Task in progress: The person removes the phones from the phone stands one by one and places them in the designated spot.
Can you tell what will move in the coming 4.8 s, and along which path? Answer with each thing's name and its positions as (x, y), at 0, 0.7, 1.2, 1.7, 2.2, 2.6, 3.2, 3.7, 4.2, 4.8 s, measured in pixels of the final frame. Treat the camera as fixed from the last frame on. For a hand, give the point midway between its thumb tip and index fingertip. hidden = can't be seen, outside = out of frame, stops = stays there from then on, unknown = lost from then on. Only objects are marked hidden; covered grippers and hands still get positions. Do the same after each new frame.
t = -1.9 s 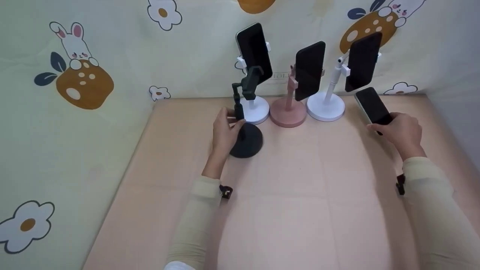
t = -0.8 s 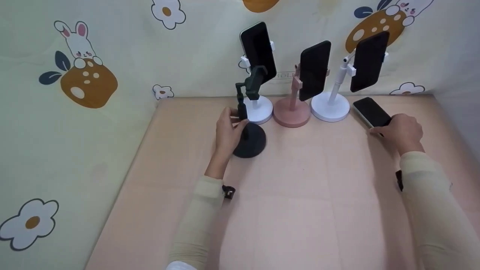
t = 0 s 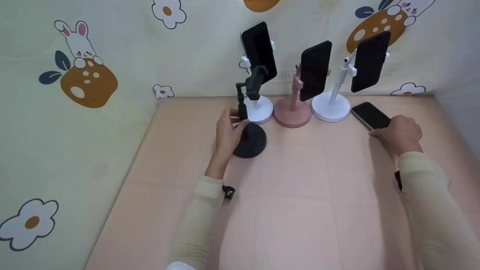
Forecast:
right hand: (378, 136) (379, 136) (379, 136) (378, 136) (379, 136) (378, 137) (377, 134) (377, 130) (372, 129) (363, 132)

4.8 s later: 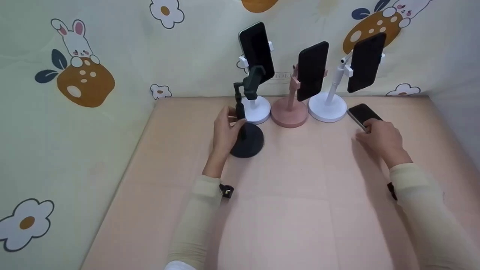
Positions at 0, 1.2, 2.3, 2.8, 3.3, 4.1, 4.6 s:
black phone stand: (240, 111) (211, 92) (203, 87) stops
left hand: (239, 117) (211, 98) (202, 92) (205, 91) (207, 93) (219, 104) (233, 101)

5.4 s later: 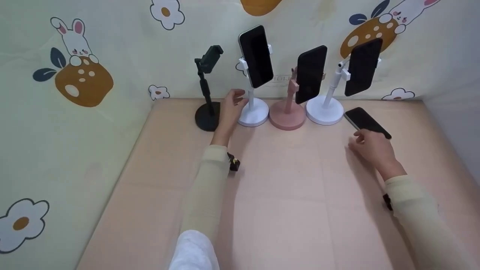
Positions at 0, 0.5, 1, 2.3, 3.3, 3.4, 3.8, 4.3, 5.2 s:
white phone stand: (251, 90) (251, 90) (250, 90) (247, 89) (246, 95) (247, 96) (247, 102) (246, 108) (243, 113)
black smartphone with green edge: (256, 56) (256, 56) (256, 56) (254, 59) (249, 59) (249, 60) (249, 65) (249, 73) (250, 83)
left hand: (242, 97) (246, 95) (248, 96) (245, 93) (244, 97) (244, 98) (244, 105) (243, 112) (240, 119)

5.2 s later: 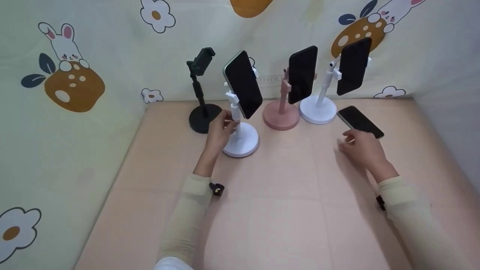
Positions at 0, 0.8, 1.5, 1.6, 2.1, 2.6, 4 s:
left hand: (234, 121) (232, 122) (231, 120) (231, 119) (226, 115) (224, 113) (224, 102)
right hand: (339, 141) (333, 140) (326, 140) (325, 140) (323, 140) (322, 141) (304, 137)

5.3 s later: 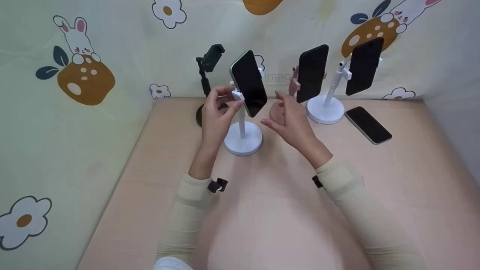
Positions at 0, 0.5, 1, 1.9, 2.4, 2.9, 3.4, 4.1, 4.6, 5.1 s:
right hand: (266, 108) (254, 102) (250, 99) (249, 95) (248, 94) (251, 98) (251, 100) (251, 102) stops

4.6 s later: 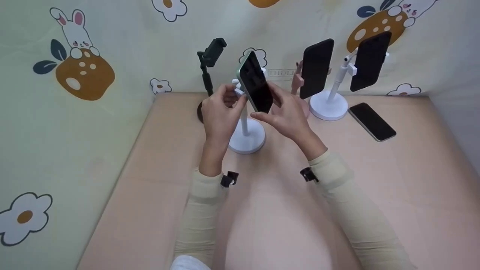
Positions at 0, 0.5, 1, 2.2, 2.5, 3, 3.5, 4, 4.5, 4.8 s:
white phone stand: (244, 112) (244, 111) (244, 111) (243, 111) (243, 111) (243, 110) (243, 110) (243, 109) (244, 105) (245, 102)
black smartphone with green edge: (255, 82) (257, 83) (261, 86) (264, 90) (266, 92) (268, 93) (272, 96) (276, 99) (280, 100) (284, 101)
left hand: (238, 93) (239, 93) (237, 96) (235, 103) (238, 103) (242, 104) (244, 105) (244, 104) (245, 101) (246, 97)
right hand: (255, 99) (256, 101) (260, 103) (263, 107) (264, 108) (266, 111) (270, 113) (273, 114) (279, 115) (282, 115)

